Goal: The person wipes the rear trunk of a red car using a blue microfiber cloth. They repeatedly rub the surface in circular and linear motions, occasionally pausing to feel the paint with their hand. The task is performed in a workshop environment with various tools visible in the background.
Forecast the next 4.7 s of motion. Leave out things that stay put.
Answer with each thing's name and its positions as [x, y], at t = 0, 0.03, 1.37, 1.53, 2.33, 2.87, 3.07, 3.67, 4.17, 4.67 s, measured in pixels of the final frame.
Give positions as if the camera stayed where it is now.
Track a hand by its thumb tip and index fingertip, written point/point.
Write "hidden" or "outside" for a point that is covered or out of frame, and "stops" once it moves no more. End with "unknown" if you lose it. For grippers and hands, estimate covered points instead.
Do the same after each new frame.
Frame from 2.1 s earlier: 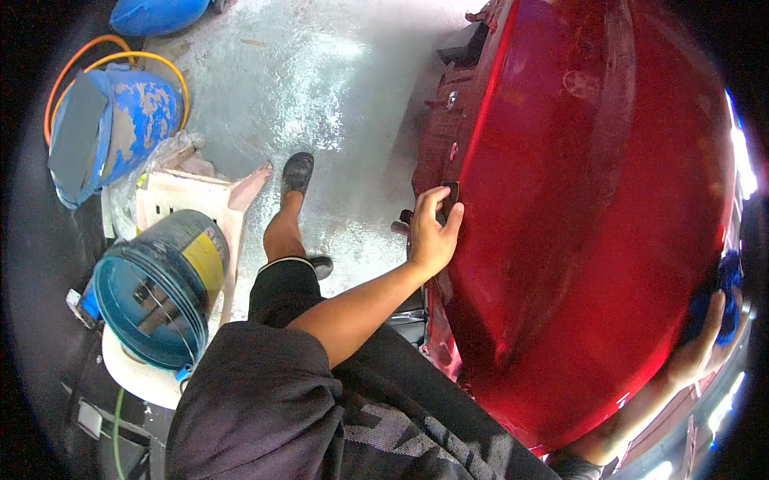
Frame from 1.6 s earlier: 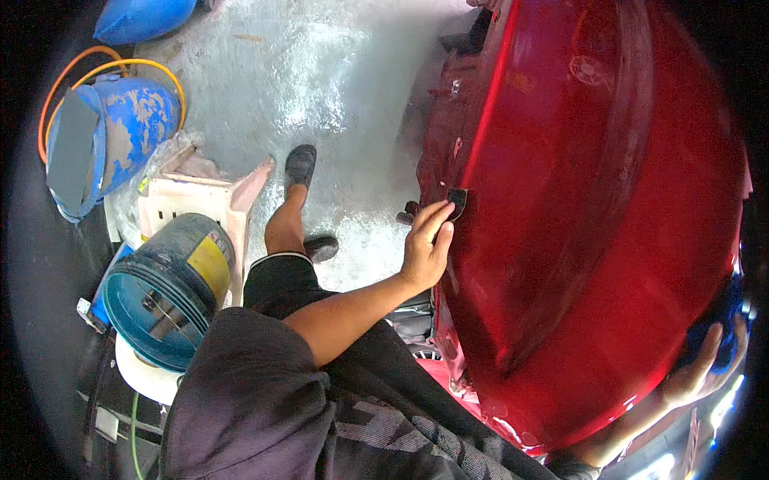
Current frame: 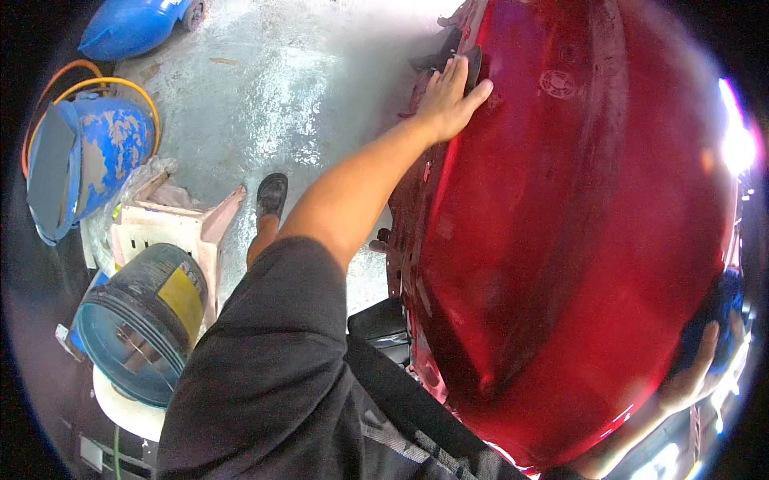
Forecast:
blue microfiber cloth: [720, 319] [718, 321] [723, 279] [723, 273] [717, 295] [722, 285] [723, 279] [718, 283] [719, 278] [717, 298]
black sanding block: [470, 68] [467, 82] [442, 223] [437, 242] [456, 178] [455, 147] [455, 136] [451, 243] [452, 235] [479, 232]
left hand: [488, 100]/[459, 66] [486, 101]/[458, 68] [478, 170]/[471, 130] [444, 288]/[442, 235] [473, 227]/[463, 171] [494, 164]/[477, 119] [486, 173]/[470, 128] [470, 273]/[462, 217] [475, 281]/[469, 221] [494, 285]/[492, 221]

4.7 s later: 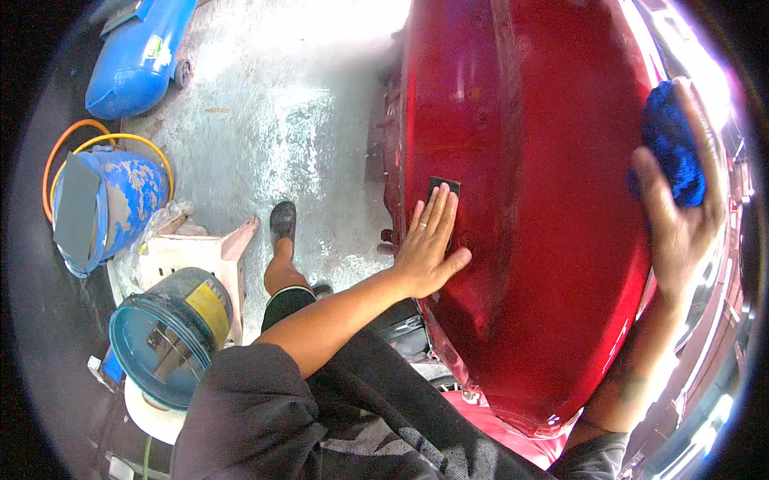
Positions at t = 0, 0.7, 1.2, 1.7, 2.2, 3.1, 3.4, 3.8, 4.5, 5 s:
blue microfiber cloth: [672, 144] [666, 73] [665, 67] [667, 67] [676, 78] [684, 108] [686, 101] [659, 55] [661, 58] [655, 52]
black sanding block: [443, 192] [449, 68] [453, 108] [428, 151] [408, 33] [414, 151] [413, 178] [412, 210] [442, 112] [462, 40]
left hand: [471, 235]/[453, 180] [483, 115]/[456, 74] [481, 155]/[458, 104] [460, 179]/[435, 136] [440, 49]/[415, 30] [441, 193]/[424, 147] [439, 31]/[417, 22] [437, 247]/[417, 199] [478, 115]/[461, 71] [496, 75]/[470, 43]
right hand: [647, 147]/[681, 103] [642, 74]/[656, 63] [643, 57]/[644, 33] [653, 66]/[654, 38] [655, 67]/[667, 70] [664, 105]/[687, 115] [670, 92]/[675, 78] [630, 49]/[639, 38] [642, 49]/[656, 40] [639, 50]/[651, 47]

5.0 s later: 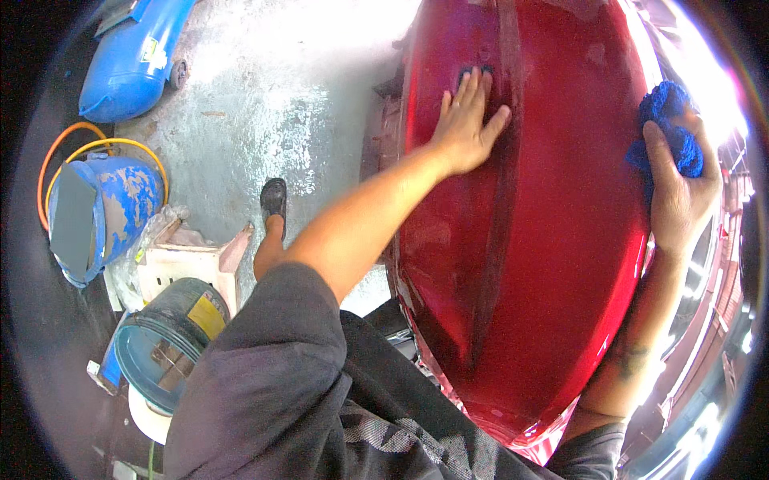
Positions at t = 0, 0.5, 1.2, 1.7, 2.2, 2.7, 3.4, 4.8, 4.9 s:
blue microfiber cloth: [667, 130] [668, 142] [670, 129] [668, 144] [671, 160] [669, 184] [654, 190] [188, 412] [178, 408]
black sanding block: [476, 80] [489, 135] [482, 62] [487, 119] [464, 132] [457, 106] [447, 77] outside outside
left hand: [504, 122]/[483, 83] [520, 172]/[493, 121] [515, 94]/[489, 67] [517, 152]/[491, 108] [484, 159]/[465, 117] [481, 68]/[461, 46] [448, 78]/[447, 69] outside outside
right hand: [651, 126]/[665, 122] [651, 131]/[663, 127] [653, 119]/[668, 123] [654, 131]/[667, 132] [647, 157]/[662, 151] [637, 196]/[663, 182] [622, 206]/[651, 186] [193, 406]/[209, 421] [178, 403]/[194, 425]

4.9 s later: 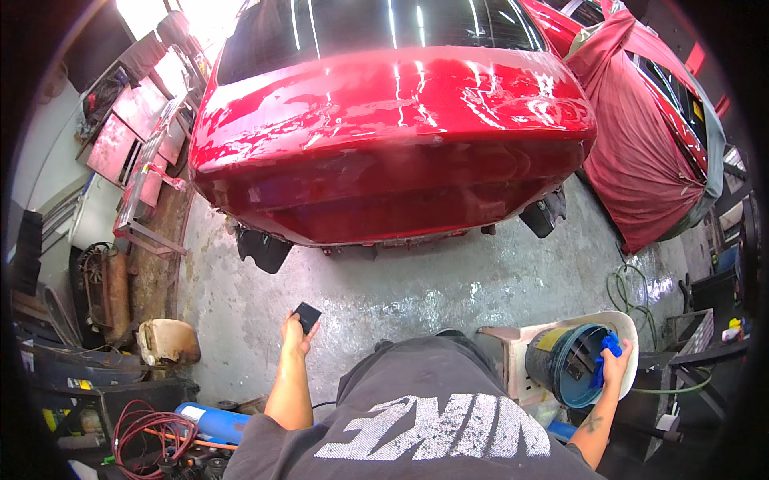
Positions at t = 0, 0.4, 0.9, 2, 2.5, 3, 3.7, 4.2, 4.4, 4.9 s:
blue microfiber cloth: [608, 352] [563, 377] [541, 375] [559, 371] [598, 329] [451, 122] [414, 85] [230, 107] [216, 154] [342, 86]
black sanding block: [306, 317] [326, 323] [302, 391] [305, 366] [309, 304] [344, 118] [296, 134] [302, 138] [301, 151] [296, 137]
left hand: [295, 314]/[294, 307] [314, 319]/[317, 311] [307, 378]/[306, 372] [294, 361]/[296, 361] [291, 305]/[296, 296] [355, 128]/[351, 107] [305, 144]/[301, 129] [311, 148]/[306, 134] [311, 150]/[304, 141] [292, 148]/[291, 133]
right hand: [604, 351]/[617, 340] [559, 374]/[564, 368] [553, 358]/[551, 362] [569, 357]/[558, 359] [615, 316]/[599, 311] [447, 105]/[448, 94] [397, 82]/[402, 63] [220, 124]/[217, 107] [209, 173]/[201, 158] [335, 91]/[337, 75]

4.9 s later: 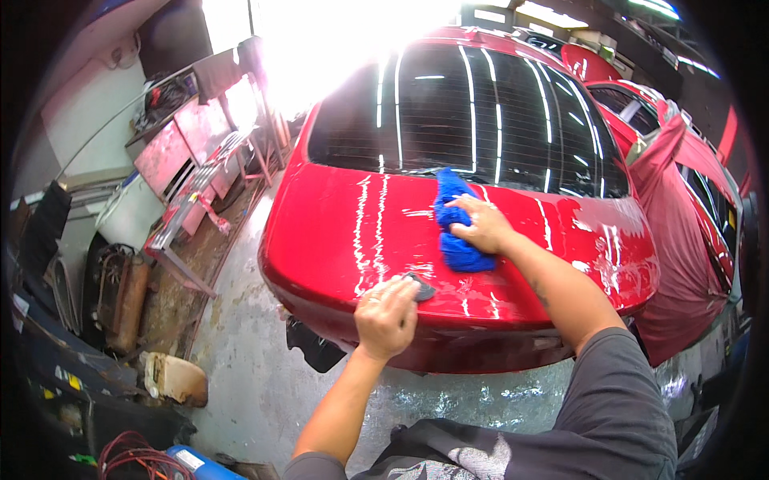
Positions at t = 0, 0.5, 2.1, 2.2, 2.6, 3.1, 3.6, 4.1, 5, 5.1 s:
blue microfiber cloth: [458, 222] [546, 218] [631, 301] [635, 301] [618, 301] [494, 315] [462, 298] [336, 277] [337, 257] [345, 256]
black sanding block: [418, 289] [507, 260] [531, 273] [531, 275] [532, 278] [380, 377] [364, 392] [344, 350] [294, 284] [304, 285]
left hand: [411, 300]/[414, 283] [510, 265]/[513, 245] [523, 277]/[530, 256] [524, 279]/[532, 257] [522, 282]/[529, 262] [382, 381]/[372, 366] [351, 391]/[349, 380] [334, 349]/[327, 339] [312, 285]/[290, 279] [332, 283]/[302, 282]
right hand: [453, 229]/[452, 204] [543, 221]/[545, 195] [610, 320]/[636, 297] [620, 316]/[646, 296] [602, 309]/[619, 287] [466, 305]/[468, 264] [450, 317]/[444, 267] [334, 256]/[324, 232] [344, 266]/[315, 235] [356, 266]/[326, 239]

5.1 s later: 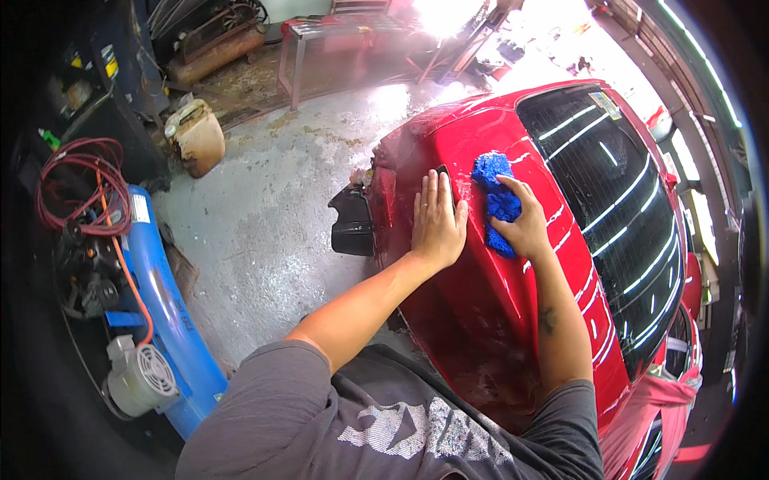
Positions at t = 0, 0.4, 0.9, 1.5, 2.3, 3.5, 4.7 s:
black sanding block: [441, 181] [427, 136] [428, 149] [429, 165] [413, 160] hidden [425, 246]
left hand: [464, 206]/[440, 177] [443, 146]/[419, 125] [456, 174]/[439, 146] [453, 172]/[415, 148] [438, 155]/[405, 148] [468, 196]/[426, 163] [467, 244]/[430, 214]

